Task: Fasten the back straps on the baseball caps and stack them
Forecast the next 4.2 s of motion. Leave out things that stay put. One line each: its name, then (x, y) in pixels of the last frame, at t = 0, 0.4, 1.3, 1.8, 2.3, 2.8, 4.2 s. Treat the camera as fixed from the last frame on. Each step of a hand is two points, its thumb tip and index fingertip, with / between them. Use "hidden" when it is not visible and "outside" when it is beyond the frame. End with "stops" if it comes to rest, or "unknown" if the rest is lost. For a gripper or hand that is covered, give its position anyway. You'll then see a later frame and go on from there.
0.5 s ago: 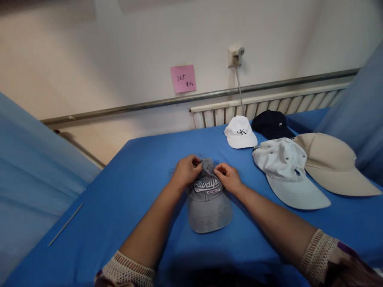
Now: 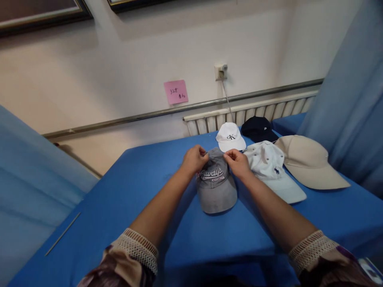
gray Always baseball cap: (215, 180) (226, 169) (230, 162) (224, 168) stops
left hand: (206, 156)/(205, 153) (220, 148)/(220, 146) (219, 141)/(218, 140) (199, 182)/(197, 189) (199, 184)/(199, 188) (180, 147)/(152, 132) (184, 153)/(175, 139)
right hand: (225, 154)/(225, 156) (217, 207)/(212, 193) (222, 192)/(219, 191) (215, 205)/(214, 207) unknown

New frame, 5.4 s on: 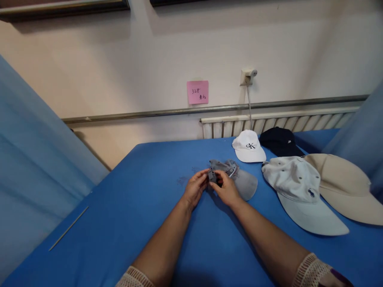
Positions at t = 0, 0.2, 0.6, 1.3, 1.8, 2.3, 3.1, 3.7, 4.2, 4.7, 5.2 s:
left hand: (208, 176)/(209, 171) (212, 178)/(210, 173) (213, 180)/(215, 175) (213, 182)/(212, 176) (215, 182)/(214, 177) (215, 182)/(213, 177) (216, 182)/(212, 178) (213, 181)/(209, 181) (210, 181)/(210, 177) (210, 182)/(211, 177) (210, 180)/(209, 174)
right hand: (211, 183)/(211, 173) (212, 183)/(213, 174) (219, 183)/(211, 175) (216, 177)/(218, 177) (215, 178)/(216, 180) (215, 177)/(216, 175) (215, 178)/(216, 181) (216, 181)/(213, 174) (215, 182)/(213, 174) (213, 183)/(211, 175) (213, 180)/(211, 174)

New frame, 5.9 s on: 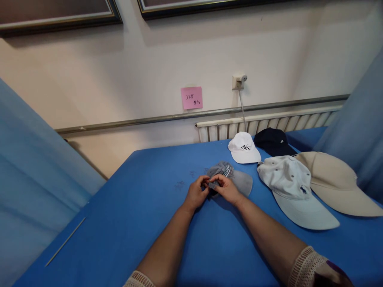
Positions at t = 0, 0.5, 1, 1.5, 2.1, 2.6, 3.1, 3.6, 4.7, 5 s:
gray Always baseball cap: (229, 175) (227, 176) (213, 179) (211, 178) (197, 169) (170, 178) stops
pale blue polo baseball cap: (293, 187) (293, 187) (293, 187) (293, 187) (293, 187) (293, 187) (281, 182) (239, 176) (248, 179) (246, 179)
left hand: (210, 187)/(211, 179) (204, 184)/(207, 178) (193, 177)/(195, 174) (185, 175)/(175, 170) (188, 174)/(186, 171) (156, 183)/(150, 178) (200, 184)/(203, 179) (210, 193)/(214, 182) (219, 192)/(217, 190) (214, 183)/(213, 186)
right hand: (210, 186)/(211, 182) (210, 187)/(208, 183) (220, 176)/(219, 171) (231, 173)/(231, 174) (218, 181)/(219, 179) (223, 180)/(224, 176) (286, 173)/(288, 164) (248, 165)/(239, 154) (222, 188)/(220, 183) (217, 192)/(213, 182)

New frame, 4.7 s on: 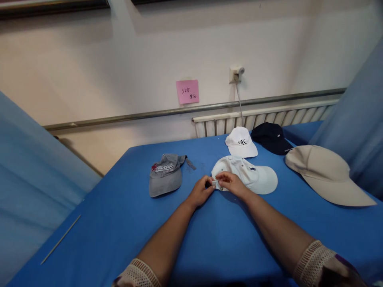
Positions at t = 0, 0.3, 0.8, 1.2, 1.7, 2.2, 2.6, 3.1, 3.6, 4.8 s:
pale blue polo baseball cap: (244, 174) (242, 174) (240, 174) (241, 174) (232, 177) (222, 161) (214, 166) (167, 161) (167, 171) (167, 171)
white CK baseball cap: (241, 142) (241, 142) (241, 142) (241, 142) (241, 142) (241, 142) (241, 142) (241, 142) (243, 143) (234, 170)
left hand: (215, 187)/(213, 186) (210, 179)/(209, 181) (211, 185)/(210, 176) (203, 185)/(209, 176) (189, 181)/(192, 174) (189, 175)/(185, 169) (208, 180)/(206, 179) (157, 174)/(154, 171) (175, 178)/(173, 171) (202, 187)/(202, 174)
right hand: (218, 183)/(216, 178) (213, 187)/(210, 178) (211, 190)/(209, 185) (212, 189)/(211, 184) (250, 162)/(253, 160) (241, 164)/(237, 164) (225, 177)/(222, 170) (221, 180)/(220, 179) (243, 159)/(249, 154) (218, 190)/(212, 185)

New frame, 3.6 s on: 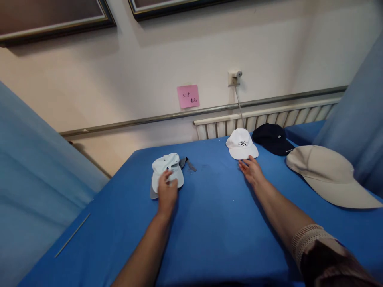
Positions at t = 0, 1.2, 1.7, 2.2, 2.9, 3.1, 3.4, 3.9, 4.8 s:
white CK baseball cap: (242, 144) (229, 172) (228, 173) (228, 173) (228, 174) (228, 175) (224, 178) (224, 160) (168, 169)
left hand: (175, 180)/(173, 172) (201, 188)/(201, 176) (214, 196)/(215, 194) (215, 191)/(214, 192) (210, 192)/(211, 188) (201, 189)/(204, 185) (201, 188)/(205, 185) (195, 180)/(189, 171) (158, 184)/(156, 182)
right hand: (242, 161)/(248, 156) (216, 192)/(210, 186) (216, 187)/(212, 185) (213, 188)/(211, 186) (210, 199)/(209, 192) (213, 195)/(212, 193) (233, 171)/(233, 164) (244, 165)/(241, 161) (219, 184)/(220, 183)

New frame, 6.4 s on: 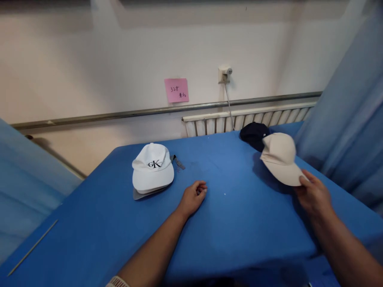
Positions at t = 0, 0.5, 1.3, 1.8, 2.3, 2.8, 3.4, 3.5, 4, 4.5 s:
beige baseball cap: (281, 158) (215, 175) (219, 171) stops
left hand: (207, 190)/(207, 184) (190, 180)/(192, 174) (198, 187)/(200, 180) (202, 196)/(205, 193) (201, 198)/(200, 196) (203, 190)/(199, 193) (198, 193)/(199, 190) (198, 192)/(200, 189) (197, 193)/(199, 189) (207, 197)/(205, 196)
right hand: (297, 176)/(300, 170) (245, 159)/(246, 156) (205, 195)/(199, 180) (204, 196)/(198, 183) (204, 199)/(197, 185) (203, 198)/(196, 182) (202, 196)/(197, 187) (201, 197)/(198, 188) (201, 195)/(205, 194) (200, 193)/(203, 196)

